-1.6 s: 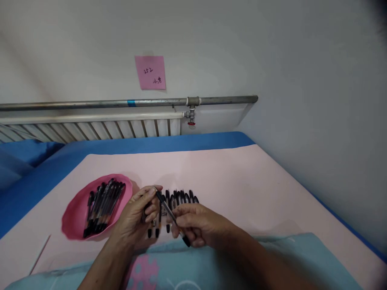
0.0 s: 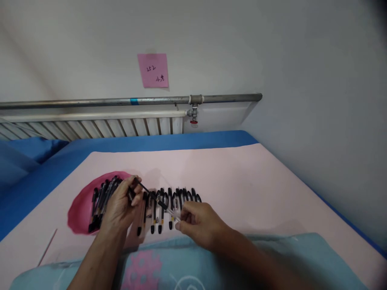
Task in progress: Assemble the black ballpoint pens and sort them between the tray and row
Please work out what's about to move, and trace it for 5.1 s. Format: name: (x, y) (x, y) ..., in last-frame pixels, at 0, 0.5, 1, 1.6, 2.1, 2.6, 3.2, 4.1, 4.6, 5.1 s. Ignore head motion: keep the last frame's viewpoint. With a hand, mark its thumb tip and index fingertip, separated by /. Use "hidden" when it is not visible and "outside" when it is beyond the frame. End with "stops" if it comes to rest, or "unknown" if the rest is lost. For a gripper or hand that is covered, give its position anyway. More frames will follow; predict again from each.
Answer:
black ballpoint pen with clear barrel: (172, 213) (184, 216) (214, 195) (209, 204) (206, 206) stops
pen cap with black clip: (131, 193) (157, 208) (147, 203) (150, 206) (151, 207) (152, 208) (154, 209) (174, 228) (170, 220) (169, 219)
thin black ink refill: (149, 192) (174, 211) (210, 194) (214, 192) (212, 192) (214, 196) (209, 206) (209, 208) stops
left hand: (134, 177)/(134, 179) (163, 184)/(165, 189) (153, 182)/(154, 185) (159, 186)/(159, 189) (160, 187)/(162, 190) (162, 188)/(163, 191) (164, 189)/(165, 193) (185, 205)/(189, 213) (175, 196)/(182, 197) (175, 196)/(182, 198)
right hand: (180, 225)/(184, 225) (179, 220)/(182, 218) (217, 203)/(221, 207) (209, 210)/(208, 203) (208, 207)/(204, 203) (220, 202)/(218, 202) (210, 206)/(206, 205) (194, 210)/(188, 207) (221, 215)/(217, 217) (222, 216)/(213, 215)

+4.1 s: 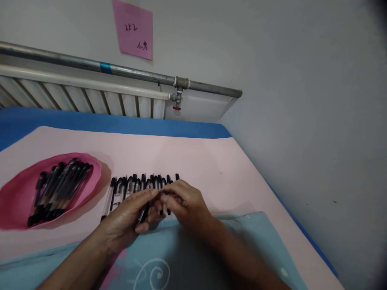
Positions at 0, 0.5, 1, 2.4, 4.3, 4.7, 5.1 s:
black ballpoint pen with clear barrel: hidden hidden hidden hidden (56, 172) (154, 199) (154, 213)
pen cap with black clip: (143, 214) (140, 207) (139, 206) (185, 186) stops
pen cap with black clip: hidden hidden hidden hidden (39, 149) (143, 176) (96, 175)
left hand: (157, 191)/(161, 198) (148, 182)/(156, 183) (148, 182)/(155, 184) (135, 171)/(148, 175) (55, 161)/(55, 162) (149, 187)/(152, 184) (98, 163)/(100, 164)
right hand: (166, 196)/(161, 193) (193, 200)/(188, 201) (193, 201)/(185, 200) (186, 185)/(183, 186) (185, 177)/(182, 178) (158, 213)/(153, 217) (156, 223)/(160, 226)

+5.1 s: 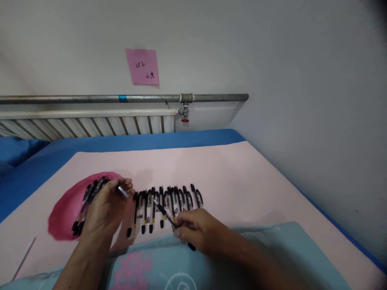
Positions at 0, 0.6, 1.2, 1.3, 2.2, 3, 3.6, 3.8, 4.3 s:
black ballpoint pen with clear barrel: (174, 225) (174, 227) (172, 225) (170, 225) (171, 221) (176, 220) (182, 215) (196, 213) (218, 194)
pen cap with black clip: (122, 191) (145, 213) (141, 214) (141, 214) (140, 213) (109, 199) (153, 216) (132, 206) (142, 209)
thin black ink refill: hidden hidden hidden hidden hidden (131, 192) (176, 223) (196, 220) (217, 191)
left hand: (123, 180)/(125, 181) (155, 195)/(160, 195) (153, 192)/(157, 191) (153, 192)/(158, 191) (151, 190)/(155, 189) (113, 179)/(111, 182) (159, 194)/(161, 199) (142, 186)/(140, 191) (152, 190)/(151, 194)
right hand: (177, 234)/(181, 238) (175, 232)/(174, 242) (172, 235)/(175, 231) (173, 226)/(168, 232) (173, 215)/(168, 232) (185, 225)/(185, 229) (176, 232)/(179, 235) (192, 215)/(195, 221) (220, 195)/(220, 198)

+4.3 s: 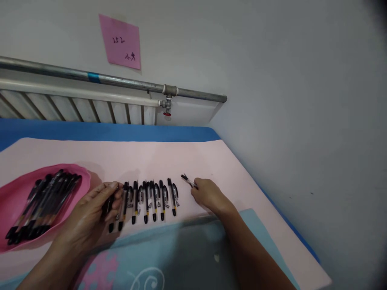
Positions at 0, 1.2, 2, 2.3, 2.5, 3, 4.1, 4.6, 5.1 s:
black ballpoint pen with clear barrel: (192, 186) (178, 191) stops
pen cap with black clip: (108, 205) (108, 205) (118, 217) (125, 224) (126, 224) (134, 229) (138, 217) (151, 214) (184, 185)
thin black ink refill: (192, 184) (189, 182) (182, 195) stops
left hand: (122, 184)/(121, 188) (122, 185)/(121, 191) (134, 196)/(136, 191) (145, 202)/(144, 203) (146, 202)/(145, 203) (151, 203)/(149, 210) (142, 197)/(149, 194) (145, 202)/(156, 192) (131, 191)/(145, 185)
right hand: (194, 187)/(194, 190) (191, 185)/(189, 186) (185, 193)/(182, 194) (184, 192)/(181, 194) (185, 190)/(182, 192) (159, 208)/(156, 209) (184, 194)/(179, 195) (151, 224)/(151, 217) (187, 186)/(185, 182)

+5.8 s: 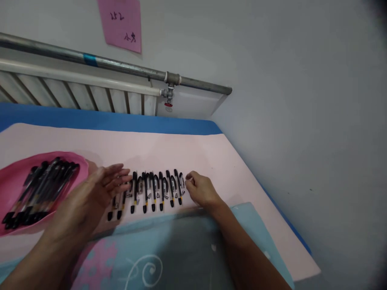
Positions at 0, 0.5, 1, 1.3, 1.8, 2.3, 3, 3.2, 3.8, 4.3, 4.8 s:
black ballpoint pen with clear barrel: hidden hidden (24, 186) (22, 177) (170, 184) (176, 190) (166, 194) (166, 197) (165, 189) (164, 193) (167, 187)
pen cap with black clip: hidden hidden (29, 173) (25, 167) (165, 161) (127, 173) (139, 186) stops
left hand: (108, 166)/(122, 167) outside (31, 183)/(27, 188) (20, 182)/(22, 189) (172, 184)/(169, 185) (133, 158)/(134, 157) (151, 166)/(154, 167) (150, 165)/(153, 165) (148, 165)/(151, 165) stops
right hand: (188, 181)/(184, 180) (191, 181)/(186, 178) (187, 179)/(186, 178) (189, 176)/(186, 178) (173, 197)/(171, 197) (179, 192)/(179, 199) (167, 196)/(168, 200) (169, 196)/(163, 209) (165, 196)/(169, 199) (168, 189)/(159, 199) (167, 193)/(171, 198)

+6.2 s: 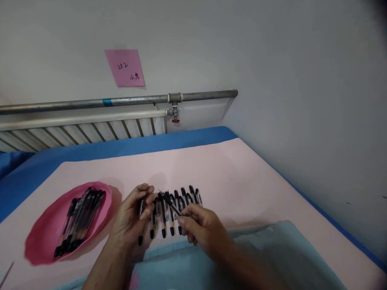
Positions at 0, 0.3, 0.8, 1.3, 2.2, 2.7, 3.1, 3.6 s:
black ballpoint pen with clear barrel: (179, 214) (179, 217) (176, 218) (211, 199) (205, 205) stops
pen cap with black clip: (141, 207) (147, 217) (139, 210) (136, 205) (160, 221) (164, 221) (160, 217) (174, 231)
thin black ink refill: hidden hidden (161, 202) (156, 201) (184, 221) (202, 209) (209, 206) hidden
left hand: (148, 190)/(148, 187) (161, 194)/(164, 191) (148, 187)/(148, 189) (142, 188)/(140, 190) (172, 200)/(171, 201) (175, 201)/(174, 195) (165, 196)/(171, 195) (172, 197)/(185, 199)
right hand: (180, 218)/(183, 224) (180, 218)/(182, 226) (180, 223)/(182, 232) (212, 201)/(211, 203) (207, 199)/(204, 200) (202, 207)/(198, 208) (209, 196)/(207, 197) (176, 239)/(171, 230)

